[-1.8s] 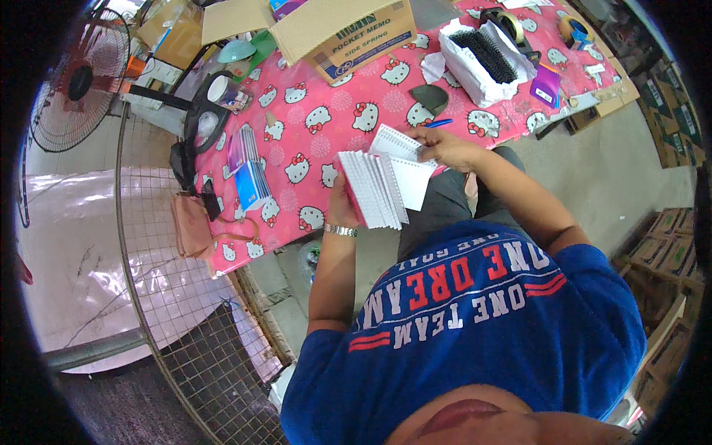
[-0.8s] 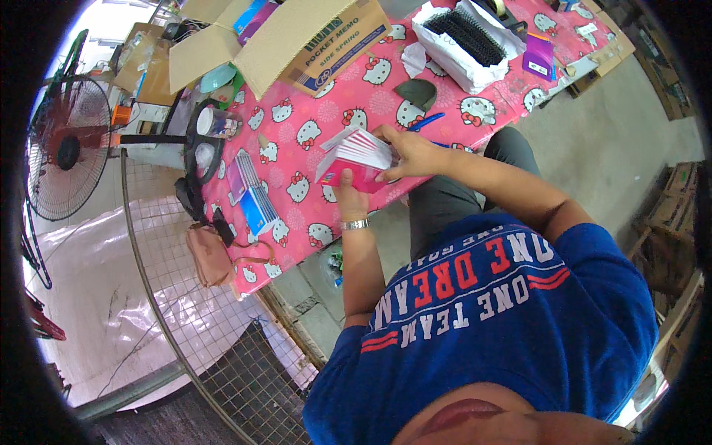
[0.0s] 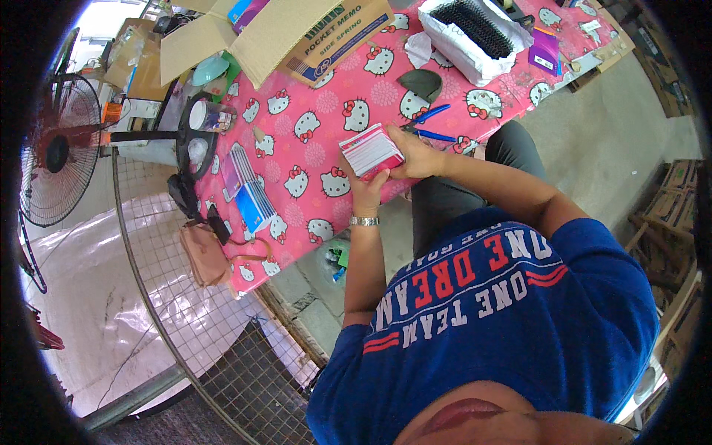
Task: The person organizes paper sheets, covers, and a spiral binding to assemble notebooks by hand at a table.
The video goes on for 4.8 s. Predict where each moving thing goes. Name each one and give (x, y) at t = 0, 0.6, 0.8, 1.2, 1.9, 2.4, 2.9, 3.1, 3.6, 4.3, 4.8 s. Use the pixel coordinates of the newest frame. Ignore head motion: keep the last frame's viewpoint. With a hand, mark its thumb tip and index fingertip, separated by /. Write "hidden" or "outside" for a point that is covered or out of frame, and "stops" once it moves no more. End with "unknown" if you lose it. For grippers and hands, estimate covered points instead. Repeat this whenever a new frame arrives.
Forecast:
stack of pink unbound notebooks: (372, 152) (387, 164) (389, 162) (406, 155) (469, 184) (505, 178) (474, 173) (392, 180) (349, 144) (400, 187) (400, 174)
left hand: (391, 173)/(355, 146) (395, 177)/(378, 160) (396, 178)/(377, 159) (397, 179)/(384, 162) (366, 216)/(380, 186) (386, 225)/(387, 187) (378, 208)/(377, 181) (352, 189)/(358, 176) (355, 170)/(330, 157) (342, 185)/(351, 169) (360, 175)/(362, 172)
right hand: (390, 176)/(376, 131) (399, 187)/(389, 121) (397, 203)/(361, 153) (399, 188)/(387, 121) (424, 183)/(420, 175) (430, 202)/(430, 164) (418, 189)/(419, 152) (429, 108)/(435, 97) (467, 23)/(480, 12) (394, 161)/(375, 160) (420, 145)/(413, 124)

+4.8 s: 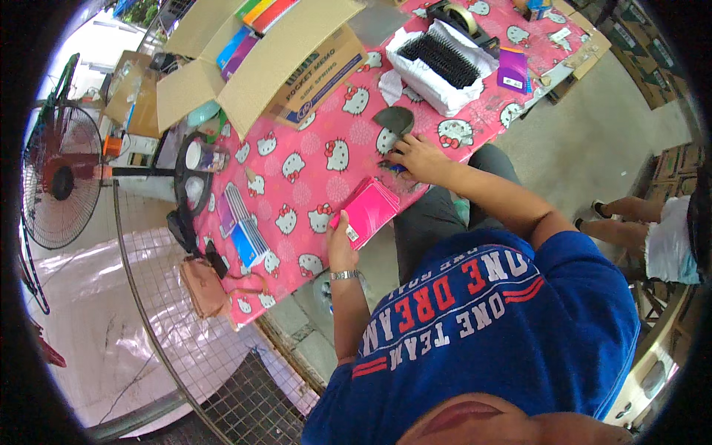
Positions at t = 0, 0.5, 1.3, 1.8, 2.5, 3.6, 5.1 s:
pink pocket notebook: hidden hidden (377, 193) (377, 196) (380, 195) (380, 195) (361, 204)
blue-handled pliers: (395, 166) (422, 148) stops
left hand: (344, 211)/(347, 207) (356, 201)/(328, 196) (374, 204)/(371, 191) (377, 197)/(372, 190) (380, 200)/(376, 190) (379, 204)/(377, 190) (353, 215)/(320, 204)
right hand: (398, 178)/(390, 158) (447, 51)/(451, 47) (448, 38)/(448, 26) (402, 186)/(390, 179) (406, 192)/(396, 185) (402, 186)/(393, 182) (398, 202)/(383, 187)

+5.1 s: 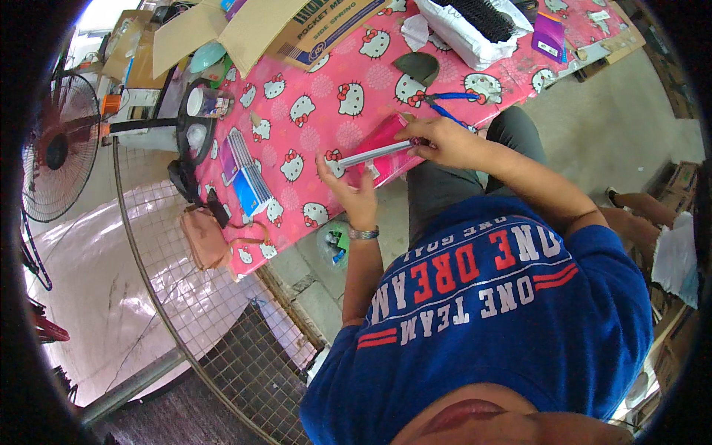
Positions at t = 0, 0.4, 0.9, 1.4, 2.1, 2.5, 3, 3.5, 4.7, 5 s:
pink pocket notebook: (375, 154) (379, 148) (380, 148) (383, 147) (385, 145) (384, 148) (383, 153) (387, 154) (389, 162) (393, 157)
dark green rubber pad: (417, 68) (417, 68) (417, 68) (417, 68) (417, 68) (417, 68) (417, 68) (417, 68) (416, 142) (422, 137)
black spiral coil: (419, 142) (424, 134) (427, 133) (431, 135) (429, 134) (428, 139) (424, 141) (426, 142) (431, 153) (435, 148)
left hand: (365, 165)/(329, 151) (347, 166)/(344, 159) (348, 165)/(345, 163) (358, 165)/(350, 159) (360, 163)/(352, 158) (411, 150)/(400, 133) (409, 148)/(402, 142) (415, 151)/(409, 138) (410, 161)/(396, 153) (413, 160)/(400, 151)
right hand: (416, 155)/(400, 136) (415, 145)/(404, 133) (419, 143)/(410, 133) (423, 148)/(412, 136) (421, 147)/(413, 136) (420, 148)/(409, 134) (436, 137)/(415, 133) (433, 145)/(421, 133) (432, 151)/(408, 138) (434, 145)/(419, 135)

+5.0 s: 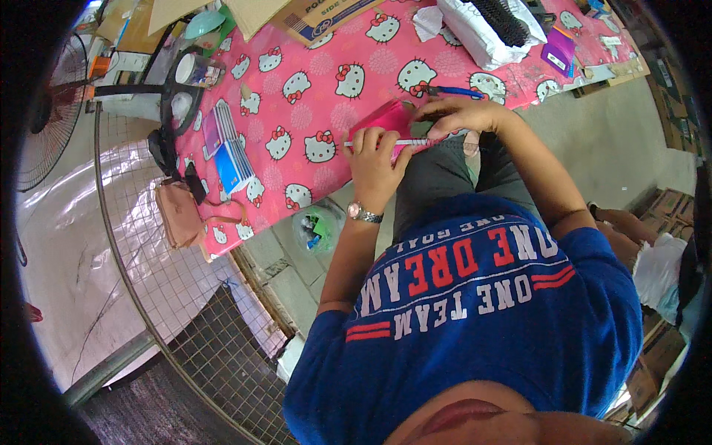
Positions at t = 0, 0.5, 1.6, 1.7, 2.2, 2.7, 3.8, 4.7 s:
pink pocket notebook: (389, 144) (394, 142) (390, 141) (391, 140) (392, 141) (390, 142) (381, 127) (379, 123)
blue-handled pliers: (452, 92) (452, 92) (452, 92) (452, 92) (452, 92) (452, 92) (438, 113) (388, 162)
dark green rubber pad: (423, 127) (416, 126) (398, 125) (403, 119) (388, 124) (380, 127) (433, 68) (433, 68)
black spiral coil: (434, 140) (429, 139) (412, 139) (413, 137) (403, 139) (392, 139) (367, 116) (370, 118)
left hand: (410, 150)/(397, 139) (400, 149)/(387, 135) (380, 145)/(368, 134) (382, 146)/(371, 135) (381, 147)/(369, 133) (381, 146)/(360, 126) (353, 139)/(345, 133) (351, 146)/(345, 140)
right hand: (434, 137)/(418, 125) (425, 136)/(405, 125) (411, 140)/(392, 128) (414, 121)/(388, 121) (400, 138)/(383, 130) (390, 140)/(373, 129) (440, 132)/(452, 93) (401, 181)/(379, 145)

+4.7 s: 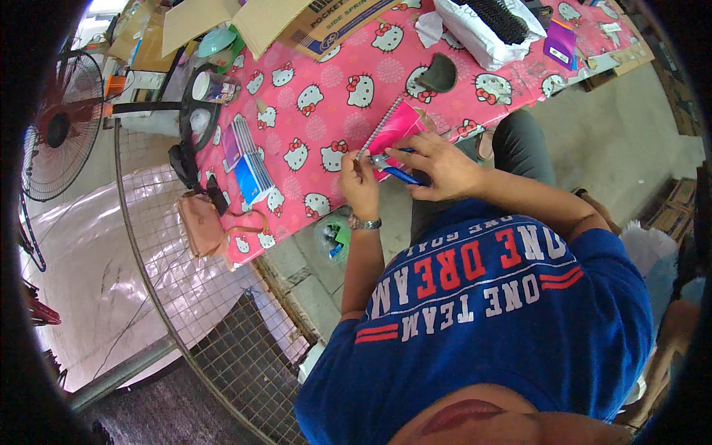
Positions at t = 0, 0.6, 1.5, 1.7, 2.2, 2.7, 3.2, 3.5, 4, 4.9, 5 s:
pink pocket notebook: (389, 131) (390, 130) (322, 162) (318, 175) stops
blue-handled pliers: (396, 168) (390, 166) (457, 117) (488, 91) stops
black spiral coil: (379, 127) (380, 127) (307, 169) (304, 181) stops
left hand: (364, 155)/(359, 149) (362, 161)/(362, 150) (314, 182)/(311, 181) (315, 193)/(304, 194) (417, 157)/(410, 141) (401, 146)/(399, 133) stops
right hand: (414, 186)/(389, 152) (409, 186)/(385, 151) (472, 131)/(459, 109) (475, 106)/(463, 89) (483, 15)/(485, 15) (483, 2)/outside (434, 131)/(419, 125) (440, 130)/(425, 121) (448, 130)/(420, 123) (430, 141)/(422, 131) (423, 136)/(414, 120)

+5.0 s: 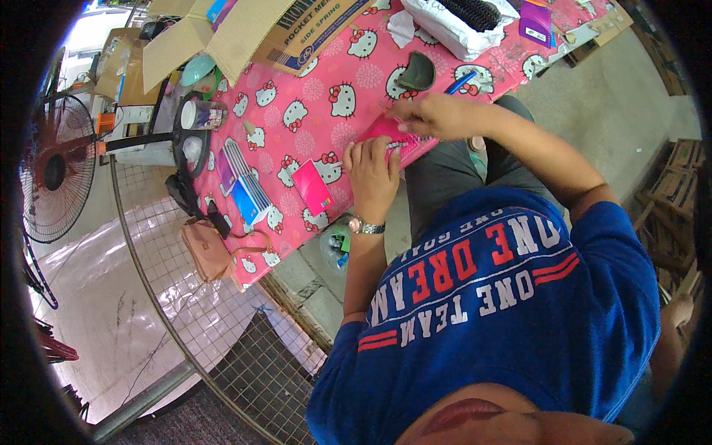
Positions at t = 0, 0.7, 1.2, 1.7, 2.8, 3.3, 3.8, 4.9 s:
pink pocket notebook: (385, 148) (379, 153) (381, 153) (385, 152) (388, 147) (376, 135) (370, 131) (304, 180)
blue-handled pliers: (461, 85) (461, 85) (461, 85) (461, 85) (461, 85) (442, 112) (429, 132) (445, 111)
dark green rubber pad: (417, 72) (398, 129) (399, 131) (391, 136) (374, 131) (422, 75) stops
black spiral coil: (414, 141) (422, 144) (414, 147) (409, 147) (390, 145) (376, 131) (366, 126) (304, 179)
left hand: (395, 151)/(386, 139) (396, 156)/(378, 143) (394, 155)/(377, 145) (391, 156)/(373, 142) (379, 152)/(365, 142) (363, 152)/(356, 147) (355, 150)/(348, 143) (282, 187)/(281, 179)
right hand: (409, 137)/(399, 121) (407, 144)/(389, 134) (408, 145)/(391, 131) (403, 146)/(383, 141) (386, 142)/(370, 136) (425, 99)/(419, 60) (437, 143)/(426, 115) (455, 119)/(445, 99)

